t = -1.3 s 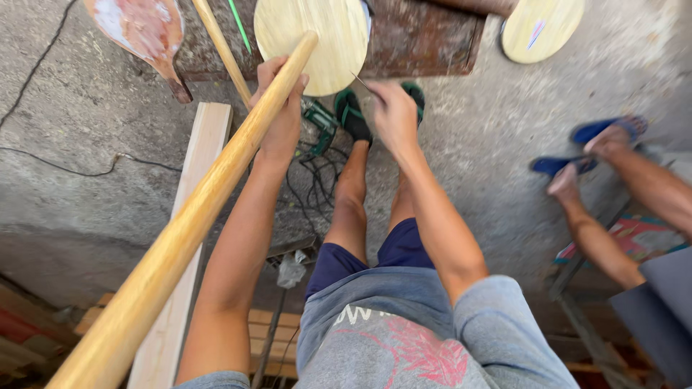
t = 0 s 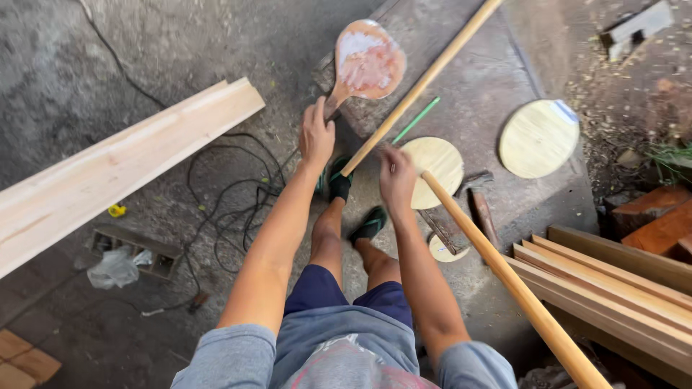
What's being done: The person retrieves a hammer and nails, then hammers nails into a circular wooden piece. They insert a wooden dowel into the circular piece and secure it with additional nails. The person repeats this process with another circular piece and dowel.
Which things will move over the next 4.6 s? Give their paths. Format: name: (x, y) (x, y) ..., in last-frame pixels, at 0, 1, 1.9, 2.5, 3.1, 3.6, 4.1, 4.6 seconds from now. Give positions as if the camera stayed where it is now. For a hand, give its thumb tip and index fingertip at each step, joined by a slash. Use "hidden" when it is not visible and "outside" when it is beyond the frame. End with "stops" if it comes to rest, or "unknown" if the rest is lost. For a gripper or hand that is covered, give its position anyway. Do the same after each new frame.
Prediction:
metal putty knife: (389, 160) (360, 64) (429, 267) (366, 60) (354, 103) outside outside outside
wooden dowel with round base: (503, 268) (503, 268) (503, 268) (503, 268) (503, 268) (503, 268) (498, 259) (494, 249)
putty-covered wooden paddle: (367, 63) (366, 57) (374, 92) (367, 51) (368, 62) stops
left hand: (333, 123)/(321, 96) (333, 118)/(334, 91) (381, 205)/(373, 179) (331, 116)/(336, 89) (323, 122)/(316, 94) (530, 343)/(566, 317) (586, 373)/outside (570, 355)/(606, 379)
right hand: (388, 160)/(387, 148) (373, 78)/(366, 65) (439, 280)/(437, 267) (377, 74)/(375, 62) (363, 115)/(360, 108) outside outside outside

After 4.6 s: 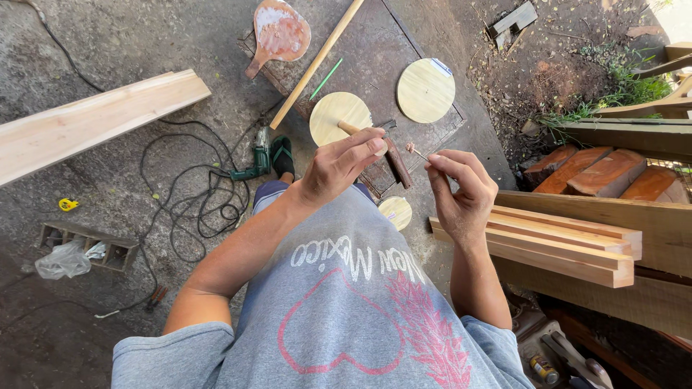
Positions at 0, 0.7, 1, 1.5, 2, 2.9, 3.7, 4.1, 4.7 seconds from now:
metal putty knife: (428, 161) (416, 146) (438, 132) (431, 133) (423, 139) (384, 169) (348, 164) (379, 168) (372, 168)
left hand: (377, 156)/(374, 139) (379, 153)/(380, 129) stops
right hand: (428, 165)/(433, 158) (412, 159)/(404, 146) (417, 150)/(403, 141) (419, 149)/(404, 137) (410, 155)/(398, 142) (378, 186)/(383, 163) (352, 180)/(356, 160) (367, 179)/(375, 163) (362, 180)/(370, 164)

